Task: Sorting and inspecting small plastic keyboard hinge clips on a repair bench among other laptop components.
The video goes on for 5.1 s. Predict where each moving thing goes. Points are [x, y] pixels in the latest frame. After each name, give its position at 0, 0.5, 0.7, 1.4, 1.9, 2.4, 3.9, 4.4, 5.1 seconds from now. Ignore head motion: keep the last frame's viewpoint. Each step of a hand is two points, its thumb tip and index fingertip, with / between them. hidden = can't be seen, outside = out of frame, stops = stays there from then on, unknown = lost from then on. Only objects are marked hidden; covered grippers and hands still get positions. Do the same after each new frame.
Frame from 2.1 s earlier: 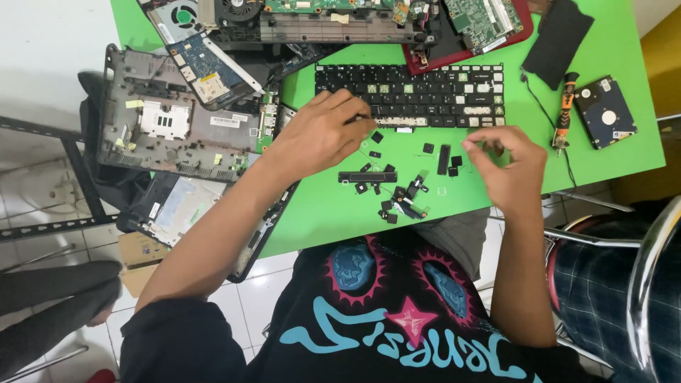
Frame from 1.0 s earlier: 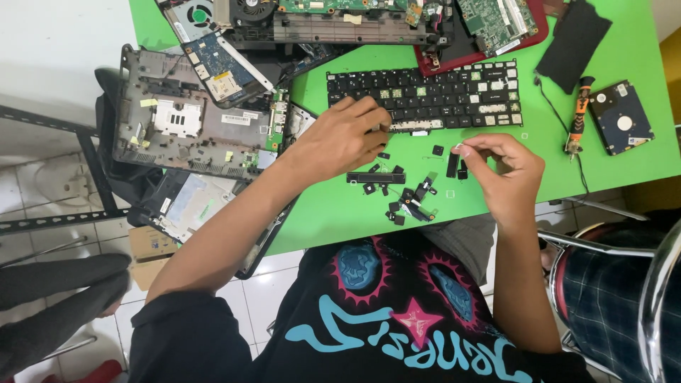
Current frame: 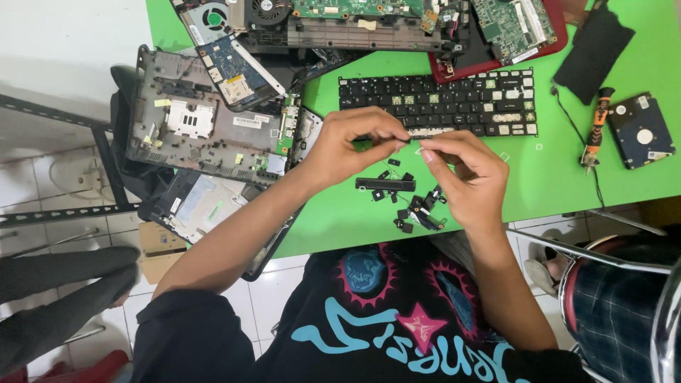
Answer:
small black keycap: [413, 139] [417, 166] [417, 163] [417, 164] [419, 147] [412, 155] [374, 105] [388, 118] [409, 137]
white plastic hinge clip: [419, 149] [422, 169] [422, 168] [420, 166] [422, 150] [472, 139] [429, 165] hidden hidden
white plastic hinge clip: [385, 154] [385, 154] [385, 154] [385, 154] [385, 154] [385, 154] [385, 154] [398, 151] [417, 147]
left hand: [402, 144]/[409, 137] [414, 162]/[404, 175] [411, 163]/[401, 170] [414, 166]/[419, 160] [411, 151]/[419, 141] [406, 156]/[414, 152] [373, 108]/[387, 99] [368, 107]/[382, 99] [399, 138]/[406, 124]
right hand: [428, 151]/[423, 142] [425, 168]/[425, 164] [428, 169]/[429, 167] [422, 165]/[422, 162] [424, 153]/[425, 144] [478, 138]/[477, 135] [445, 162]/[431, 162] [392, 154]/[389, 156] [423, 150]/[424, 138]

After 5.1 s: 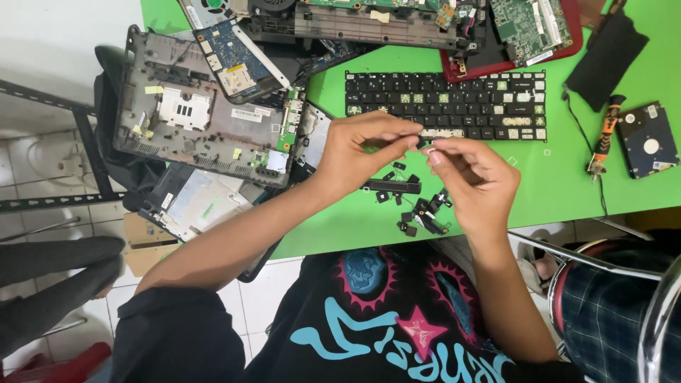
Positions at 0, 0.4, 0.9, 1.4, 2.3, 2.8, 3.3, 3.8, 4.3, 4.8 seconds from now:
small black keycap: [422, 141] [427, 151] [435, 178] [439, 170] [432, 183] [435, 189] [437, 167] [436, 169] [430, 162] [436, 170]
white plastic hinge clip: [429, 151] [432, 155] [436, 165] [440, 175] [437, 188] [436, 183] [436, 177] [435, 173] [444, 174] [434, 174]
left hand: [411, 142]/[421, 128] [418, 155]/[425, 136] [422, 189]/[428, 193] [424, 167]/[434, 165] [424, 177]/[415, 190] [427, 185]/[428, 179] [424, 175]/[434, 169] [427, 174]/[433, 162] [423, 169]/[422, 152] [427, 179]/[429, 164]
right hand: [434, 155]/[436, 142] [434, 159]/[445, 148] [434, 176]/[462, 157] [438, 181]/[472, 159] [437, 184]/[439, 191] [437, 187]/[442, 194] [436, 171]/[444, 166] [437, 173]/[446, 167] [448, 173]/[456, 171] [436, 175]/[443, 171]

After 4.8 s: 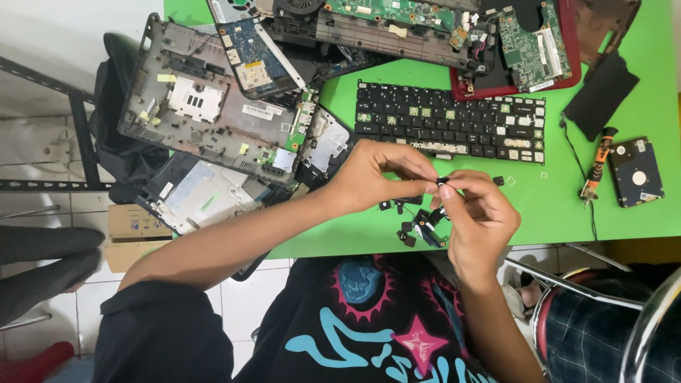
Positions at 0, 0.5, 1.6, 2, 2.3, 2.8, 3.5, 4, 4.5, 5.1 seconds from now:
small black keycap: [443, 181] [442, 183] [433, 165] stops
white plastic hinge clip: [442, 184] hidden hidden hidden hidden [431, 168] stops
left hand: [434, 188]/[438, 173] [432, 190]/[439, 175] [427, 167]/[432, 156] stops
right hand: [442, 187]/[449, 184] [442, 186]/[455, 183] [437, 170]/[443, 165] [431, 170]/[440, 161] [432, 171]/[444, 160] [432, 171]/[443, 164] [429, 169]/[435, 163] stops

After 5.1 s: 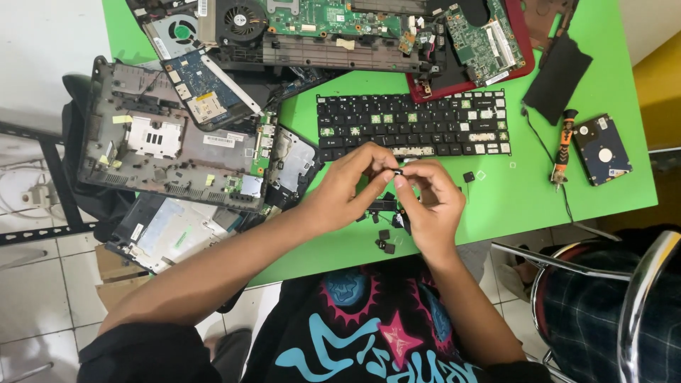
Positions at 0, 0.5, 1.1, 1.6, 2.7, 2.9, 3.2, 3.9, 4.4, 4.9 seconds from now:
right hand: [400, 177]/[402, 170] [401, 174]/[401, 169] [403, 175]/[404, 174] [402, 176]/[404, 174] [402, 175]/[403, 172] [402, 175]/[403, 172] [401, 175]/[400, 172] [406, 172]/[403, 176] [408, 172]/[396, 177] [398, 173]/[389, 177]

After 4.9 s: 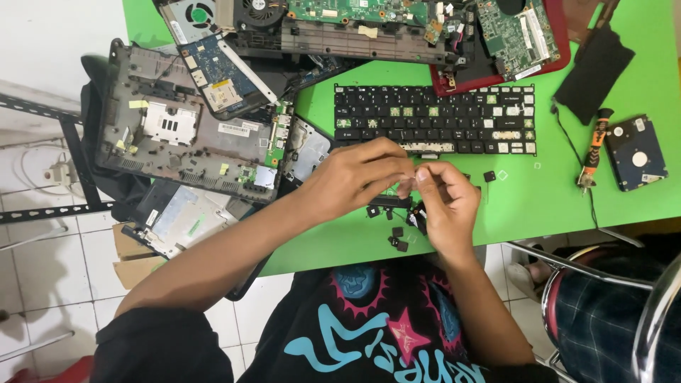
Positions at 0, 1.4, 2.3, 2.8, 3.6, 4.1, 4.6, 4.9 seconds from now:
left hand: [405, 175]/[415, 172] [398, 181]/[398, 176] [401, 175]/[407, 172] [401, 176]/[409, 159] [400, 176]/[407, 156] [399, 170]/[403, 155] [400, 170]/[400, 155] [398, 169]/[397, 155]
right hand: [417, 171]/[407, 174] [402, 181]/[401, 173] [410, 177]/[409, 168] [406, 178]/[407, 172] [409, 178]/[410, 172] [415, 174]/[418, 162] [412, 175]/[416, 164] [407, 178]/[416, 163]

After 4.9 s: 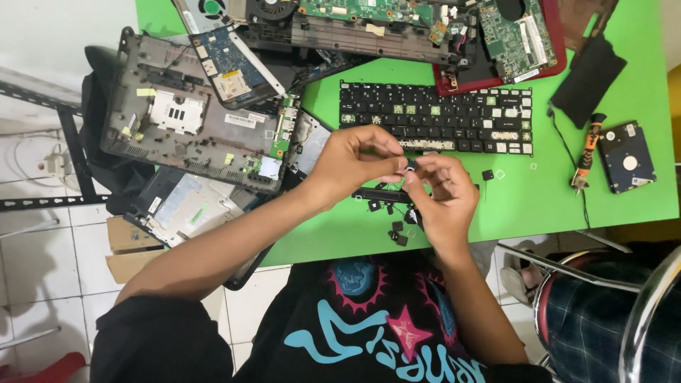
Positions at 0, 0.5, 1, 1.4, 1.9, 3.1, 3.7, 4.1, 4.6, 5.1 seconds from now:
left hand: [402, 163]/[401, 150] [403, 164]/[407, 150] [408, 168]/[412, 153] [408, 171]/[411, 151] [408, 170]/[412, 148] [404, 165]/[412, 155] [408, 168]/[415, 156] [407, 169]/[415, 161] [408, 172]/[416, 164] [400, 161]/[407, 149]

